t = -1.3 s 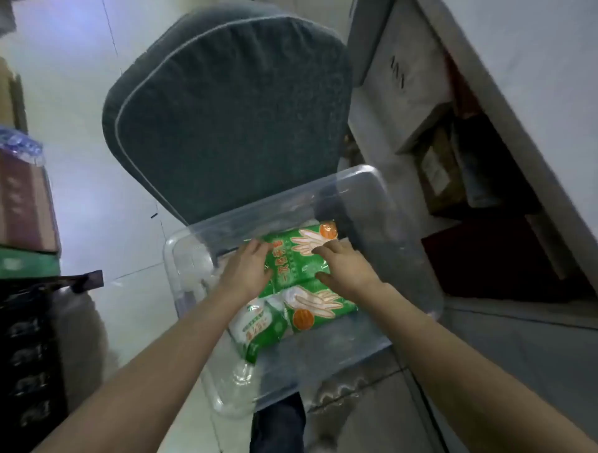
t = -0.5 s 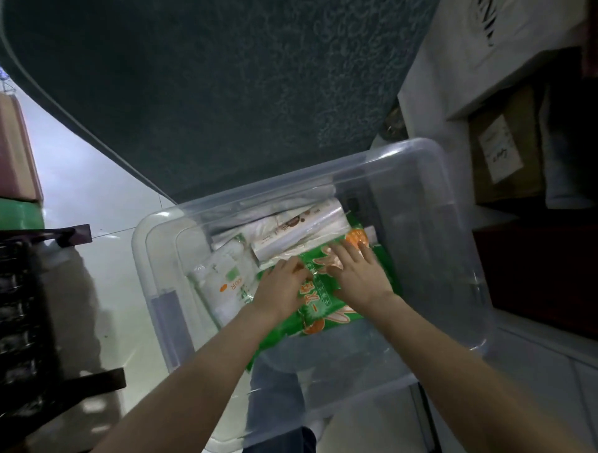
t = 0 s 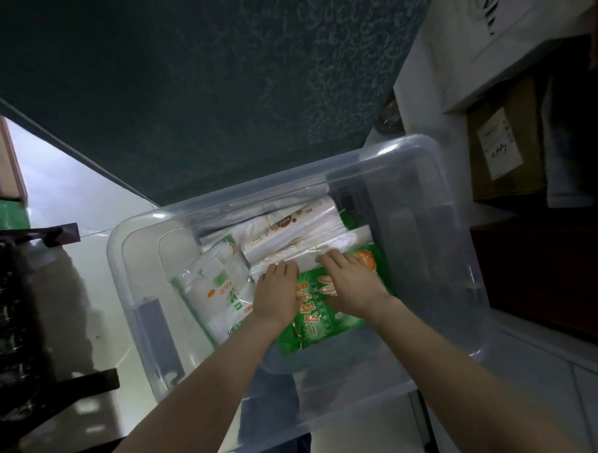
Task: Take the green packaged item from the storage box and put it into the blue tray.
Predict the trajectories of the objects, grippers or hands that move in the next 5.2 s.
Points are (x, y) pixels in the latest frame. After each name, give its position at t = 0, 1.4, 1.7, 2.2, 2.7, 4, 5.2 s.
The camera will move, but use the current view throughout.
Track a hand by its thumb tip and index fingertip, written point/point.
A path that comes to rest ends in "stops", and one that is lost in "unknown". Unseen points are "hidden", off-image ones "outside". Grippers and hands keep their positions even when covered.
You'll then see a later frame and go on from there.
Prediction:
green glove packs: (322, 304) outside hidden hidden hidden hidden hidden
white and green glove pack: (218, 291) (377, 411) hidden hidden hidden outside outside
left hand: (303, 294)/(297, 272) (307, 436)/(340, 423) unknown
right hand: (327, 297)/(318, 258) outside/(409, 418) outside unknown

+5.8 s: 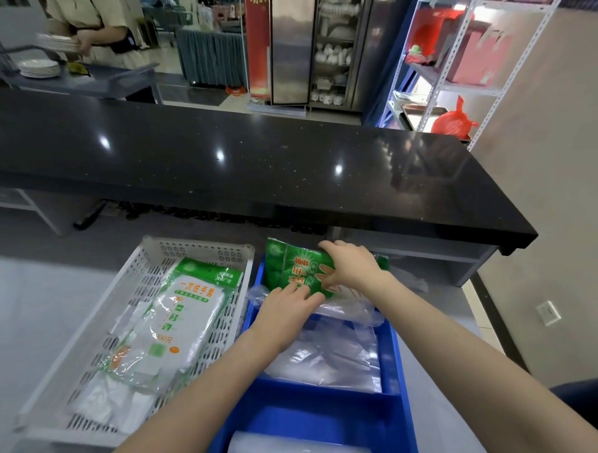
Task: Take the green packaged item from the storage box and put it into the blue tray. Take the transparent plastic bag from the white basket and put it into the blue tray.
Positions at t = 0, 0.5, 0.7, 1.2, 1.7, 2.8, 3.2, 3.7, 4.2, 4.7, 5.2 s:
green glove packs: (316, 271) (314, 270) (309, 270) (368, 264) stops
white and green glove pack: (176, 322) (176, 322) (176, 322) (170, 332) (171, 330) (196, 277) (309, 269) (312, 289) (320, 278) stops
crumpled transparent plastic bag: (332, 306) (330, 304) (318, 302) (147, 310) (105, 331) (123, 302) (192, 277) (236, 260) (297, 271) (335, 288) (319, 291)
left hand: (300, 309)/(320, 290) (295, 304)/(319, 285) (274, 295)/(298, 275) (99, 319)/(128, 287) (48, 357)/(71, 327) (73, 309)/(102, 278) (144, 287)/(169, 262) (204, 269)/(219, 254) (274, 265)/(290, 252) (327, 275)/(334, 262) (292, 284)/(301, 279)
right hand: (321, 282)/(319, 244) (322, 269)/(319, 242) (299, 267)/(296, 250) (198, 284)/(195, 274) (176, 351)/(157, 314) (227, 264)/(229, 248) (322, 267)/(326, 250) (319, 289)/(325, 268) (329, 296)/(316, 229) (347, 297)/(345, 291) (339, 301)/(337, 294)

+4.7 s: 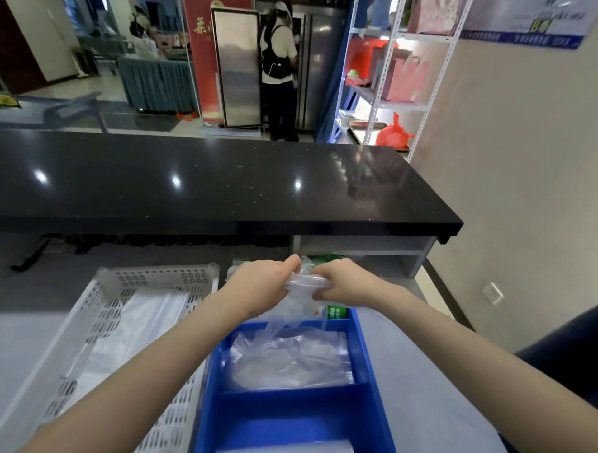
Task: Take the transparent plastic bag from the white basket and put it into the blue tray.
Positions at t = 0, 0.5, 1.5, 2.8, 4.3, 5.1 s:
crumpled transparent plastic bag: (299, 291) (285, 297) (285, 309) (287, 314) stops
left hand: (290, 280)/(295, 267) (259, 294)/(267, 288) (264, 306)/(270, 302) (258, 316)/(263, 311) (286, 325)/(285, 318) (260, 323)/(265, 303)
right hand: (311, 298)/(308, 292) (305, 303)/(303, 298) (306, 313)/(297, 300) (313, 313)/(312, 309) (295, 319)/(288, 321) (308, 315)/(305, 302)

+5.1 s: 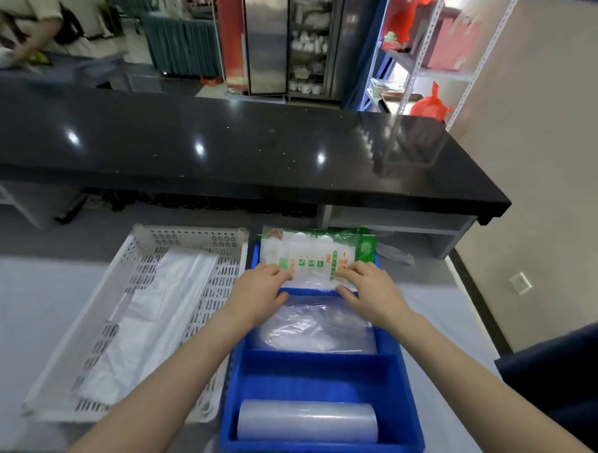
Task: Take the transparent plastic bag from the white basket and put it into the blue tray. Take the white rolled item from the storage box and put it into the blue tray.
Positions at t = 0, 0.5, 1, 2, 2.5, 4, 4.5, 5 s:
folded bundle of white bags: hidden hidden outside outside outside outside (208, 430) (366, 303)
left hand: (289, 288)/(295, 270) (81, 437)/(89, 416) outside outside outside outside (175, 446)/(181, 396) (287, 320)/(289, 288)
right hand: (337, 285)/(334, 272) (144, 410)/(136, 394) outside outside outside outside (243, 417)/(222, 384) (407, 311)/(398, 290)

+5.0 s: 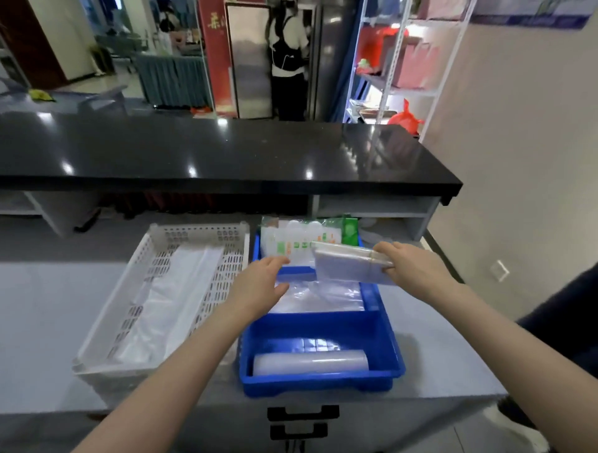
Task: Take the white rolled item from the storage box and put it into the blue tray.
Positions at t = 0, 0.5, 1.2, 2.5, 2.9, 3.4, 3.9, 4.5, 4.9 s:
folded bundle of white bags: (350, 263) (353, 258) (339, 241) (324, 289) (319, 291) hidden hidden hidden hidden
flat transparent plastic bag: (318, 297) (318, 297) (330, 289) (323, 273) (324, 241) (325, 282) (320, 281) (317, 287) (317, 285)
left hand: (288, 282)/(287, 258) (315, 306)/(316, 280) (314, 303)/(316, 293) (314, 287)/(313, 271) (310, 248)/(311, 236) (313, 304)/(315, 273) (297, 289)/(297, 271) (297, 307)/(304, 276) (306, 307)/(304, 279)
right hand: (383, 266)/(375, 252) (381, 261)/(376, 247) (363, 245)/(357, 227) (330, 281)/(331, 275) (341, 246)/(332, 238) (334, 293)/(332, 289) (334, 289)/(330, 257) (327, 305)/(320, 281) (329, 302)/(318, 277)

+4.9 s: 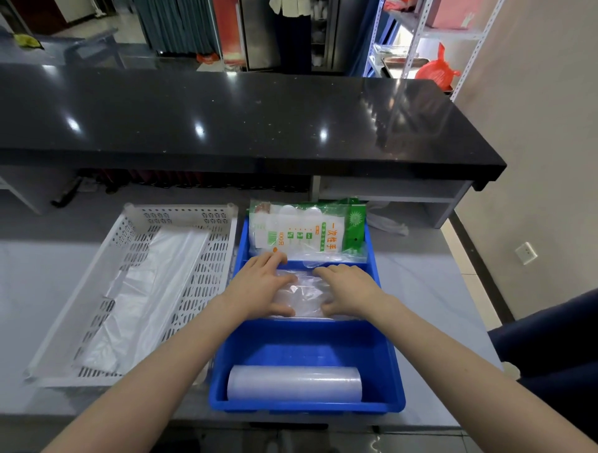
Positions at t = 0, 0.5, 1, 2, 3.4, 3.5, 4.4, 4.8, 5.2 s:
flat transparent plastic bag: (306, 295) (307, 297) (309, 296) (306, 297) (297, 294) (294, 296) hidden hidden hidden
left hand: (295, 312)/(297, 277) (295, 317)/(297, 279) (294, 297)/(304, 265) (288, 316)/(301, 272) (255, 306)/(258, 283) (244, 309)/(245, 287) outside outside outside
right hand: (323, 307)/(314, 274) (326, 314)/(315, 279) (324, 295)/(313, 269) (327, 316)/(320, 272) (332, 303)/(334, 274) (328, 292)/(332, 270) outside outside outside

